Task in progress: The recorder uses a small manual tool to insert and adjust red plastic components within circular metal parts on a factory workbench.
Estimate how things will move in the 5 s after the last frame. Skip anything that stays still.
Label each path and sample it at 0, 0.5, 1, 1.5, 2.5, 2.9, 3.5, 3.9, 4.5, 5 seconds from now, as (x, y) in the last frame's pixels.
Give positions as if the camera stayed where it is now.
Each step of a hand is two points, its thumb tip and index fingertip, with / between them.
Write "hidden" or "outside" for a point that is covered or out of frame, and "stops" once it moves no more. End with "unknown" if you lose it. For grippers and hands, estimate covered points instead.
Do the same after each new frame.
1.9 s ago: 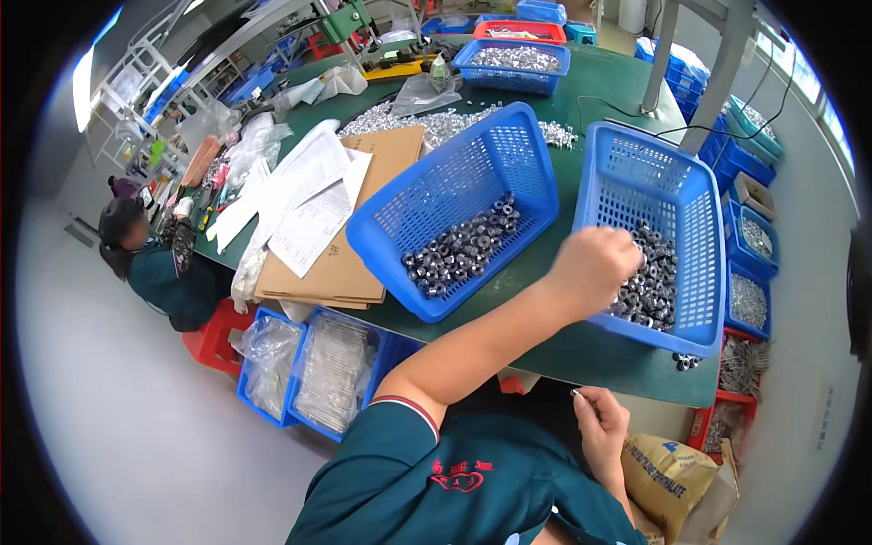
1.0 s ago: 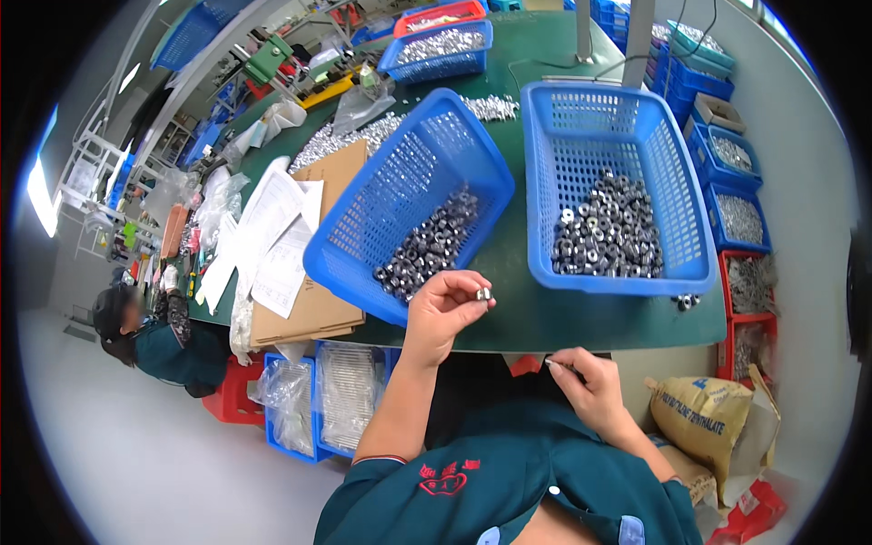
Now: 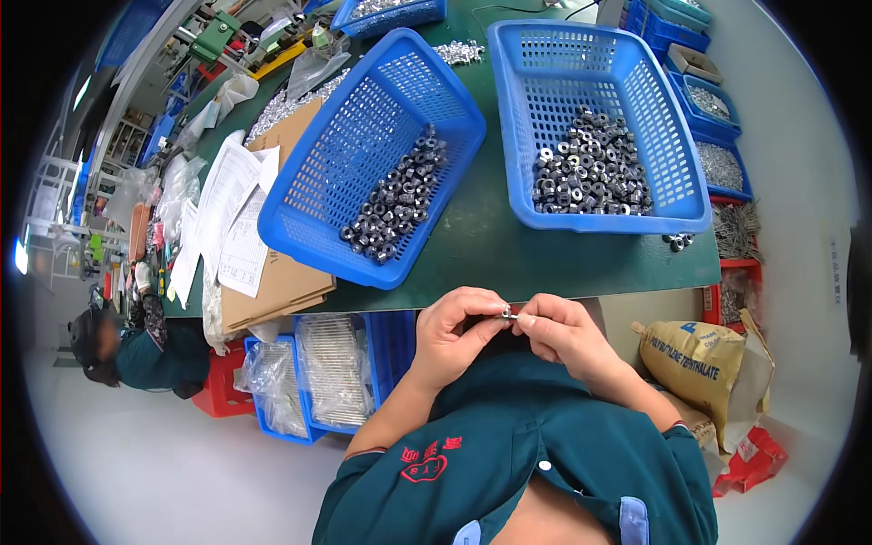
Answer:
thin metal hand tool: (519, 319) (546, 314) (572, 310) (569, 307) (537, 308) (516, 322) (534, 318) (552, 311) (581, 300) (558, 305)
circular metal part: hidden hidden hidden hidden (483, 294) (504, 320) (513, 314) hidden hidden hidden
left hand: (499, 320)/(500, 305) (510, 317)/(531, 288) (568, 191)/(575, 191) (436, 200)/(432, 188) (484, 304)/(481, 286) (502, 328)/(502, 314) (503, 316)/(510, 305) (522, 308)/(532, 293) (569, 171)/(573, 168) (419, 224)/(407, 208)
right hand: (524, 318)/(522, 329) (542, 321)/(544, 319) (574, 312)/(577, 310) (571, 310)/(573, 308) (534, 313)/(537, 306) (525, 325)/(531, 326) (529, 320)/(534, 318) (546, 307)/(553, 309) (585, 303)/(580, 308) (556, 310)/(555, 310)

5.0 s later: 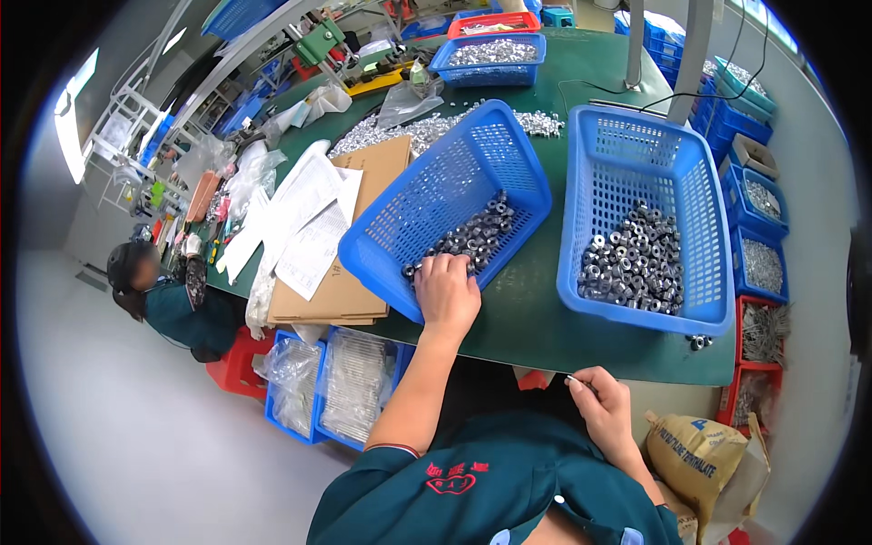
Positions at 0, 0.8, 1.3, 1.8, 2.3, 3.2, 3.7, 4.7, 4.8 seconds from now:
thin metal hand tool: (576, 380) (560, 383) (540, 388) (549, 378) (563, 377) (579, 387) (571, 394) (544, 392) (546, 384)
circular metal part: hidden (518, 360) (523, 376) (525, 369) (554, 373) hidden hidden hidden hidden
left hand: (473, 279)/(466, 261) (510, 366)/(513, 351) (514, 381)/(526, 373) (525, 377)/(523, 369) (544, 371)/(555, 364) (497, 285)/(494, 271) (473, 300)/(472, 288) (527, 390)/(530, 378) (527, 381)/(531, 373)
right hand: (574, 384)/(573, 384) (551, 385)/(557, 383) (536, 391)/(541, 389) (549, 381)/(543, 391) (569, 383)/(571, 381) (580, 389)/(582, 389) (564, 395)/(567, 392) (543, 395)/(551, 396) (545, 390)/(547, 394)

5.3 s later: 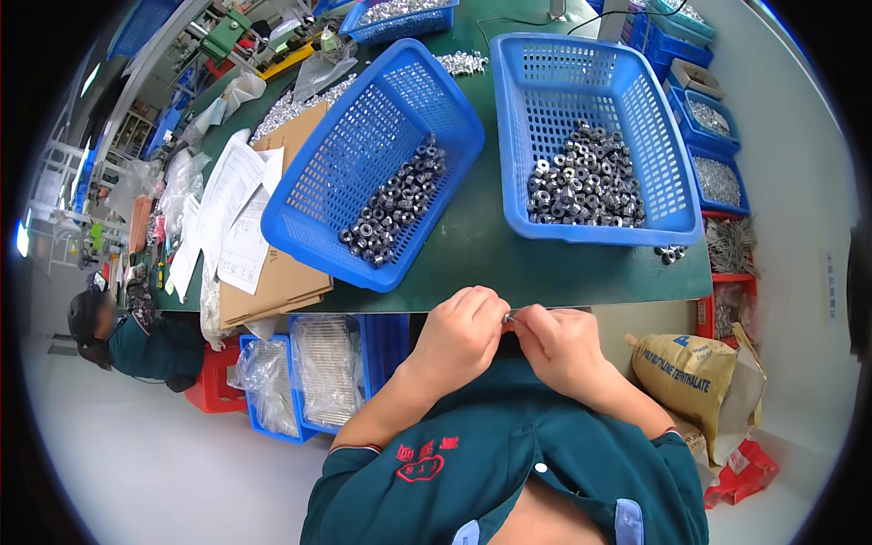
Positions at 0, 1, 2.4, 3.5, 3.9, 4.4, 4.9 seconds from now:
thin metal hand tool: (516, 320) (566, 312) (513, 319) (570, 288) (589, 278) (583, 299) (559, 309)
circular metal part: hidden hidden (481, 312) (503, 312) hidden hidden hidden
left hand: (496, 321)/(502, 311) (557, 182)/(556, 175) (479, 324)/(477, 305) (491, 316)/(501, 305) (554, 225)/(562, 215) (531, 183)/(529, 175) (426, 242)/(411, 233)
right hand: (521, 326)/(527, 325) (568, 317)/(570, 318) (510, 320)/(514, 318) (522, 318)/(527, 321) (588, 283)/(580, 287) (581, 302)/(578, 308) (555, 312)/(554, 314)

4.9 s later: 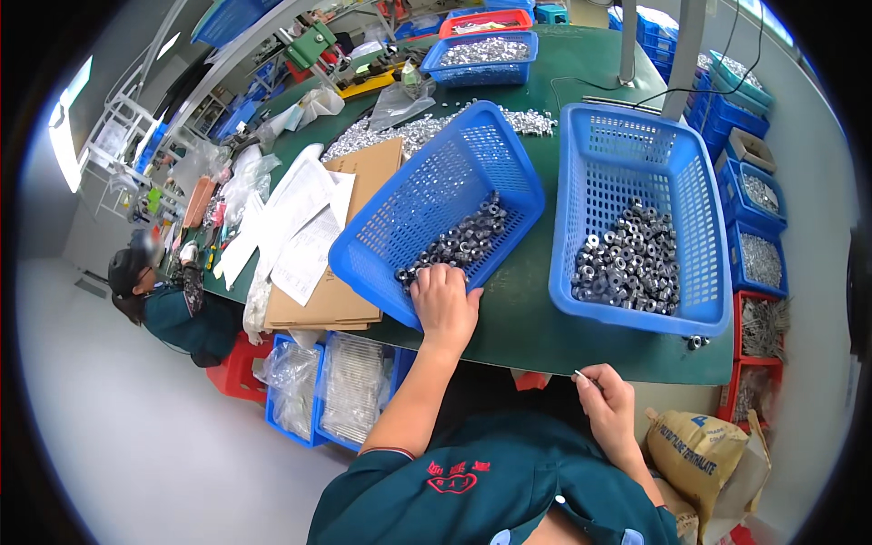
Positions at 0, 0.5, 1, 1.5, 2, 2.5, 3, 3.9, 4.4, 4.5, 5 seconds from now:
thin metal hand tool: (583, 377) (570, 378) (540, 382) (541, 382) (550, 382) (543, 386) (530, 383) (540, 377) (595, 364) (597, 374) (587, 372)
circular metal part: hidden (490, 330) (508, 358) (519, 375) (529, 378) (508, 370) (511, 372) (528, 374) hidden hidden hidden
left hand: (475, 291)/(463, 280) (490, 338)/(486, 321) (496, 363)/(507, 362) (505, 383)/(513, 366) (524, 385)/(529, 365) (505, 382)/(506, 367) (512, 382)/(512, 367) (526, 381)/(526, 371) (584, 277)/(589, 274) (595, 269)/(596, 272) (486, 250)/(478, 242)
right hand: (580, 380)/(579, 381) (563, 378)/(566, 378) (531, 383)/(537, 378) (529, 382)/(535, 378) (539, 382)/(545, 380) (538, 388)/(543, 388) (529, 386)/(534, 385) (552, 389)/(550, 383) (597, 370)/(599, 367) (598, 376)/(599, 375) (590, 377)/(593, 374)

